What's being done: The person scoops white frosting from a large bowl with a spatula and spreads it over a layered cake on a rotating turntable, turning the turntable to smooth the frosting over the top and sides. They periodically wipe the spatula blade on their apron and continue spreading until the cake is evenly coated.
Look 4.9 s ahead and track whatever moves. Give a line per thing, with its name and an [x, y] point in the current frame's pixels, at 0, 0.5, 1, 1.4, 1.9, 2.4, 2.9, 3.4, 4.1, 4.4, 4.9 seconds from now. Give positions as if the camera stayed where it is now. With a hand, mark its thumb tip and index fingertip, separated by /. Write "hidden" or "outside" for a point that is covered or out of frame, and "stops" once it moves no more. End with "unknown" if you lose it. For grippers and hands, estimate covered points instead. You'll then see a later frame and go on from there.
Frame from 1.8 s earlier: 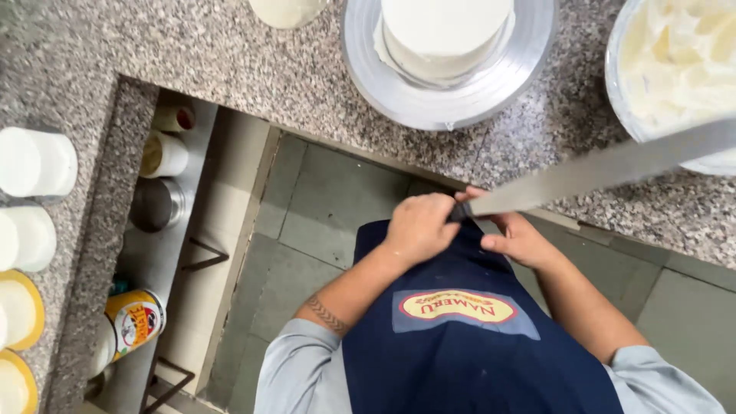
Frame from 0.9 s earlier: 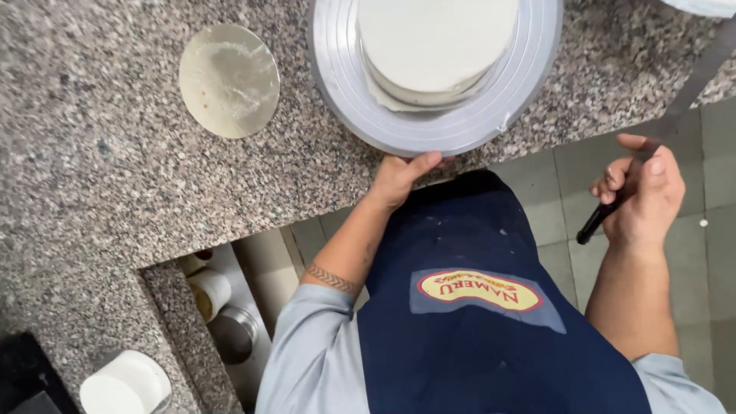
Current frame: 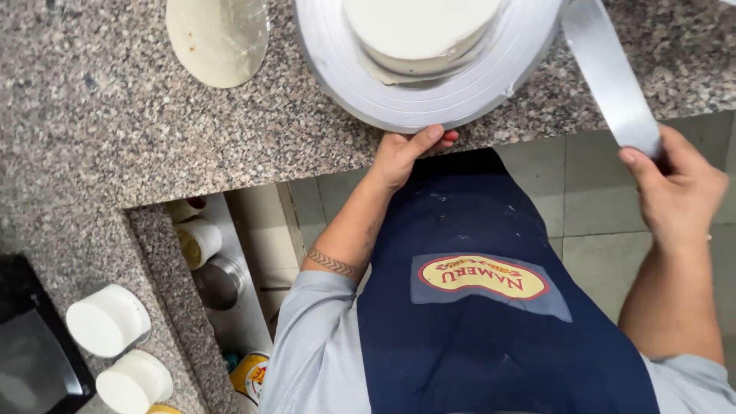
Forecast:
long metal icing spatula with black handle: [627, 115] [578, 132] [625, 74] [612, 34] [615, 45] [612, 46] [725, 123] [730, 125] [699, 114] [627, 92] [533, 99]
round silver cake turntable: [425, 29] [411, 26] outside outside outside outside outside outside outside outside [422, 3]
white frosted round cake: [421, 23] [401, 17] outside outside outside outside outside outside outside outside outside
left hand: [436, 128]/[447, 124] [451, 131]/[462, 132] [272, 3]/outside [446, 140]/[448, 154] [473, 158]/[475, 139] [447, 132]/[455, 122] [317, 51]/[328, 39] outside [411, 93]/[423, 85] [305, 12]/outside [399, 137]/[417, 131]
right hand: [622, 155]/[639, 135] [573, 167]/[595, 145] [616, 114]/[659, 70] [602, 70]/[639, 11] [604, 75]/[642, 20] [601, 82]/[634, 26] [724, 95]/[715, 94] [705, 165]/[695, 156] [654, 138]/[706, 107] [601, 150]/[631, 98] [533, 150]/[534, 101]

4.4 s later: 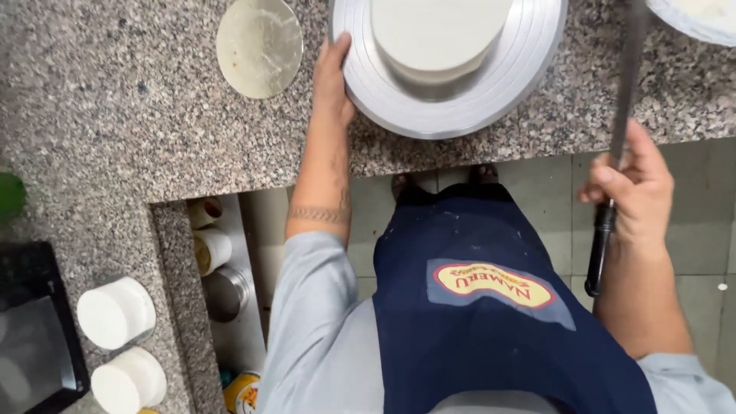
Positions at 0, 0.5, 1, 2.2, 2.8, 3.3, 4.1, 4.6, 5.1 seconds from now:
long metal icing spatula with black handle: [621, 121] [536, 124] [535, 134] [673, 92] [676, 133] [665, 103] [562, 146] [553, 152] [547, 156]
round silver cake turntable: [446, 40] [444, 43] [441, 50] [420, 44] [424, 67] [460, 59] [469, 70] stops
white frosted round cake: [440, 28] [434, 30] [432, 34] [411, 23] [418, 49] [460, 48] [469, 61] stops
left hand: [345, 44]/[349, 34] [416, 154]/[433, 151] [404, 136]/[411, 130] [434, 127]/[434, 108] [390, 152]/[391, 135] [504, 218]/[518, 198] [550, 232]/[584, 242] [549, 255]/[572, 243] [554, 263]/[567, 244]
right hand: [598, 171]/[625, 127] [536, 167]/[538, 126] [538, 174]/[539, 133] [638, 129]/[668, 86] [655, 174]/[647, 164] [630, 139]/[652, 101] [608, 163]/[519, 149] [592, 166]/[519, 150] [583, 173]/[516, 155]

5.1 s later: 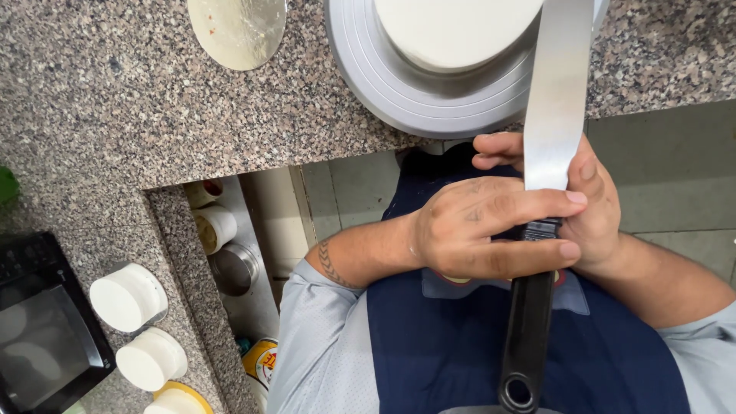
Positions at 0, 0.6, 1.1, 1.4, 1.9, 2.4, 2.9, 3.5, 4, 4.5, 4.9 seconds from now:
long metal icing spatula with black handle: [553, 136] [545, 138] [541, 139] [552, 136] [730, 107] [714, 139] [671, 114] [593, 104] [547, 104] [538, 108] [513, 108]
round silver cake turntable: [458, 32] [458, 32] [458, 32] [458, 32] [470, 30] [451, 13] [456, 16] [463, 12] stops
white frosted round cake: [458, 23] [458, 23] [458, 23] [458, 23] [468, 24] [443, 5] [447, 6] [458, 2] stops
left hand: [554, 263]/[570, 250] [551, 265]/[565, 245] [548, 271]/[563, 247] [550, 263]/[576, 243] [465, 136]/[486, 137] [364, 62]/[368, 69] [456, 186]/[465, 181] [539, 163]/[571, 120] [536, 153]/[566, 123] [529, 153]/[555, 125] [514, 153]/[538, 131]
right hand: [596, 157]/[517, 128] [586, 158]/[511, 135] [580, 158]/[510, 134] [591, 153]/[523, 128] [722, 120]/[707, 119] [692, 164]/[680, 156] [635, 139]/[682, 102] [589, 142]/[613, 83] [547, 143]/[554, 92] [536, 144]/[538, 94] [527, 151]/[523, 100]

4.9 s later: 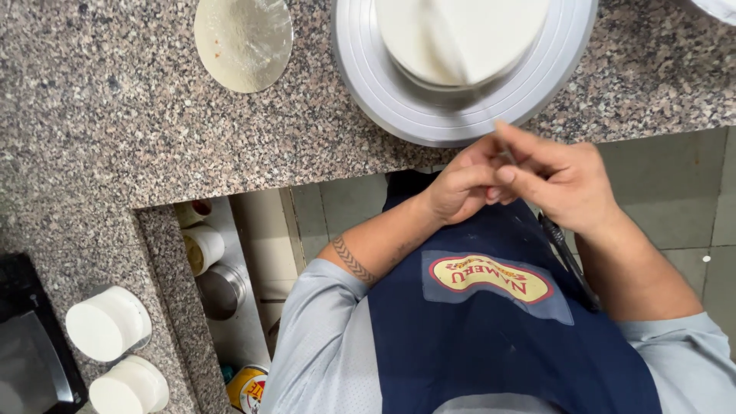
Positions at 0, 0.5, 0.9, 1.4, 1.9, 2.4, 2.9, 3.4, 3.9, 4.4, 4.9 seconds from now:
long metal icing spatula with black handle: [497, 132] [723, 77] [725, 117] [685, 155] [592, 143] [551, 155] [546, 157] [542, 154] [660, 130] [646, 117] [603, 99]
round silver cake turntable: [462, 41] [450, 33] [426, 5] [449, 46] [462, 64] [462, 64] [462, 64] [462, 64] [462, 64] [462, 64] [444, 62]
white frosted round cake: [461, 32] [445, 14] outside [444, 36] [464, 57] [464, 57] [464, 57] [464, 57] [464, 57] [464, 57] [441, 53]
left hand: [499, 172]/[519, 153] [443, 151]/[445, 153] [353, 92]/[367, 82] [426, 177]/[422, 148] [550, 226]/[611, 248] [536, 241]/[569, 252] [539, 254]/[564, 251] [538, 266]/[557, 248] [464, 198]/[477, 186] [492, 208]/[499, 190] [320, 105]/[336, 100]
right hand: [511, 170]/[506, 125] [671, 120]/[717, 73] [687, 175]/[715, 149] [648, 180]/[691, 153] [603, 151]/[589, 114] [591, 177]/[536, 124] [585, 179]/[532, 126] [576, 179]/[525, 131] [649, 135]/[641, 129] [634, 143]/[658, 107] [603, 127]/[626, 91]

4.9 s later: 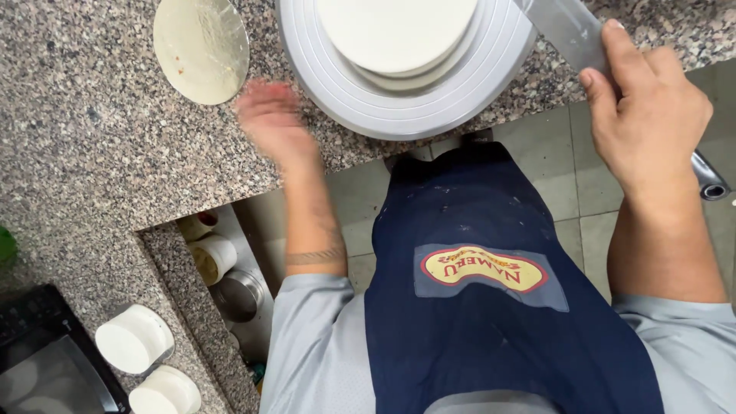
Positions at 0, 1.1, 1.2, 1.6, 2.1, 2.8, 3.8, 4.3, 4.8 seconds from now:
long metal icing spatula with black handle: [589, 52] outside outside [716, 132] [688, 114] [547, 112] hidden hidden outside
round silver cake turntable: [405, 37] [386, 18] [386, 18] [397, 25] [413, 28] [422, 34] [419, 17] [428, 17] [440, 23]
white frosted round cake: [397, 29] [370, 3] [370, 3] [383, 10] [402, 12] [413, 23] [408, 5] [420, 5] [435, 11]
left hand: [299, 98]/[316, 89] [463, 178]/[470, 168] [463, 180]/[470, 171] [263, 107]/[275, 104] [375, 146]/[380, 136] [464, 171]/[472, 148] [424, 146]/[433, 133] [459, 176]/[468, 153] [439, 148]/[442, 138]
right hand: [593, 83]/[613, 39] [716, 58]/outside outside [690, 187]/[724, 145] [661, 164]/[658, 150] [558, 165]/[551, 117] unknown

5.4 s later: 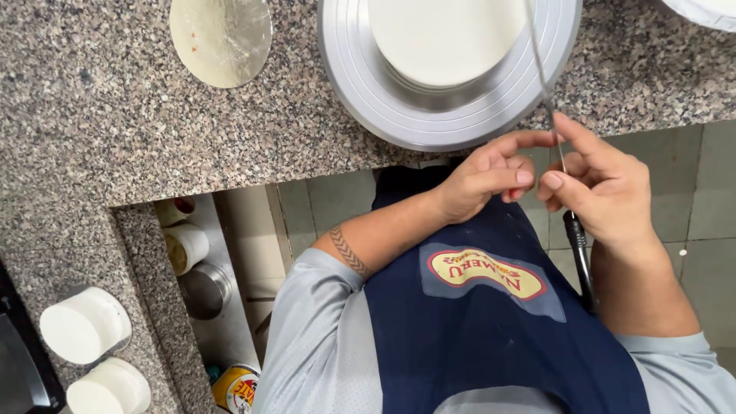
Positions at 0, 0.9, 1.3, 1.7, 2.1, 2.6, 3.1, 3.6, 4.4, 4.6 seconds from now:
long metal icing spatula with black handle: [554, 124] [525, 127] [513, 131] [507, 127] [644, 101] [651, 119] [641, 112] [576, 112] [532, 122] [531, 122]
round silver cake turntable: [449, 44] [449, 44] [449, 44] [449, 44] [431, 22] [413, 27] [433, 34] [442, 41] stops
white frosted round cake: [447, 32] [447, 32] [447, 32] [447, 32] [432, 6] [405, 14] [429, 20] [442, 30] stops
left hand: [526, 173]/[553, 142] [514, 175]/[540, 150] [505, 176]/[529, 151] [447, 160]/[462, 166] [432, 140]/[443, 138] [296, 21]/[307, 11] [459, 197]/[473, 183] [533, 185]/[586, 194] [520, 218]/[541, 201] [516, 210]/[539, 200]
right hand: [550, 176]/[560, 119] [527, 172]/[528, 122] [518, 174]/[516, 123] [543, 190]/[537, 138] [650, 102]/[669, 57] [644, 164]/[658, 121] [624, 140]/[613, 130] [590, 123]/[566, 95] [568, 148]/[524, 92] [565, 149]/[522, 93]

